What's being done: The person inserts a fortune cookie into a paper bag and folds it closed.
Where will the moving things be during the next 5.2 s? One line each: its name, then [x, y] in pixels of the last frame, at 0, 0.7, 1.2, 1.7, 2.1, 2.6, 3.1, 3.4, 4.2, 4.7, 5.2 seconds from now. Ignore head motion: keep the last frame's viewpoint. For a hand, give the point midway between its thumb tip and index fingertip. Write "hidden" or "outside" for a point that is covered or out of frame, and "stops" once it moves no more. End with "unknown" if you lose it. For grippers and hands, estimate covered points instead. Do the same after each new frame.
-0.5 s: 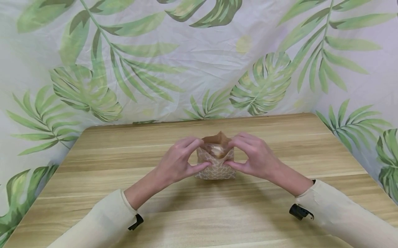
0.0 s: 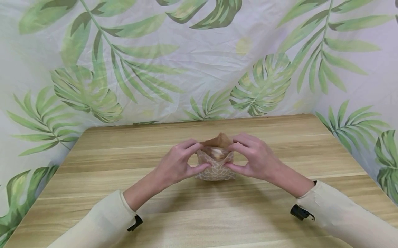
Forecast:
patterned brown paper bag: [216, 161] [218, 162] [217, 165] [217, 166] [217, 168] [219, 168] [218, 168] [219, 167] [220, 167] [220, 167] [217, 169]
left hand: [200, 158] [205, 150] [208, 158] [207, 157] [207, 157] [203, 156] [202, 156] [201, 157] [213, 160] [213, 164] [205, 152]
right hand: [220, 157] [217, 147] [214, 151] [214, 151] [213, 154] [214, 152] [214, 154] [215, 154] [214, 156] stops

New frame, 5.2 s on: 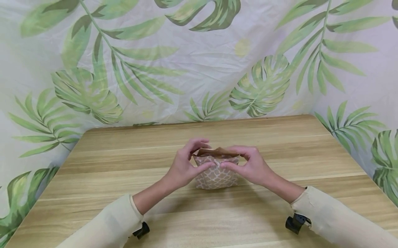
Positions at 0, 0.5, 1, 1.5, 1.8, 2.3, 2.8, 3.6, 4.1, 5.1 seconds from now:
patterned brown paper bag: [216, 170] [216, 171] [215, 173] [215, 177] [215, 179] [217, 182] stops
right hand: [212, 158] [213, 156] [214, 154] [214, 154] [216, 156] [216, 154] [218, 150] [221, 151] stops

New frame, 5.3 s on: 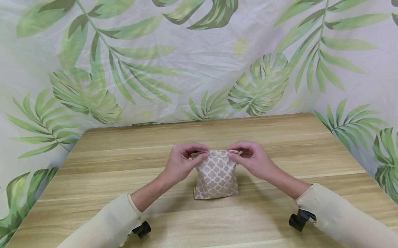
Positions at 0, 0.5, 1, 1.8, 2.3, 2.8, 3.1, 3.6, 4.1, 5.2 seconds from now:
patterned brown paper bag: [216, 175] [214, 166] [215, 167] [215, 167] [215, 168] [215, 169] stops
left hand: [201, 152] [201, 150] [204, 152] [207, 154] [205, 150] [197, 152] [199, 157] [201, 164] [200, 158] [202, 164]
right hand: [220, 152] [220, 151] [219, 151] [217, 154] [218, 152] [222, 149] [222, 153] [222, 166] [225, 174] [220, 169]

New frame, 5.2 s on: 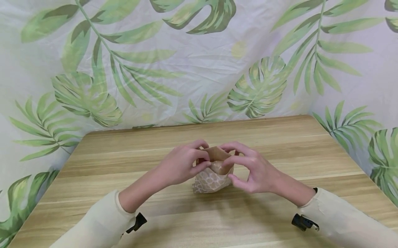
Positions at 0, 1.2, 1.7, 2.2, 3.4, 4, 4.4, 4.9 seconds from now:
patterned brown paper bag: [213, 172] [213, 180] [216, 179] [215, 181] [217, 180] [215, 184] [216, 187] [218, 189]
left hand: [202, 165] [196, 163] [205, 159] [205, 158] [200, 157] [200, 155] [200, 156] [198, 160]
right hand: [219, 170] [217, 156] [216, 154] [216, 154] [219, 154] [222, 154] [221, 156] [223, 158]

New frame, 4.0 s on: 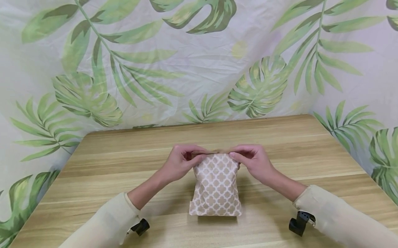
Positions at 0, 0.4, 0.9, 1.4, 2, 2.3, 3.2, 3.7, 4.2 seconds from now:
patterned brown paper bag: [216, 184] [216, 187] [218, 189] [217, 187] [217, 176] [216, 176] [220, 177] stops
left hand: [200, 155] [200, 156] [198, 160] [201, 160] [211, 154] [217, 155] [202, 156] [199, 154] [211, 154]

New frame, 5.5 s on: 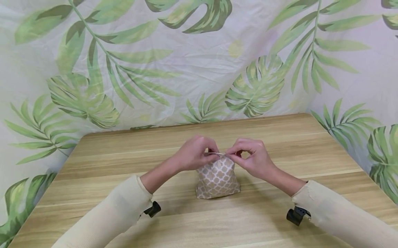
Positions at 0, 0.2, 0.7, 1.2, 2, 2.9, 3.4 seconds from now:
left hand: [211, 157] [212, 156] [217, 153] [212, 155] [197, 153] [193, 154] unknown
right hand: [220, 154] [220, 154] [220, 152] [222, 154] [219, 151] [213, 149] unknown

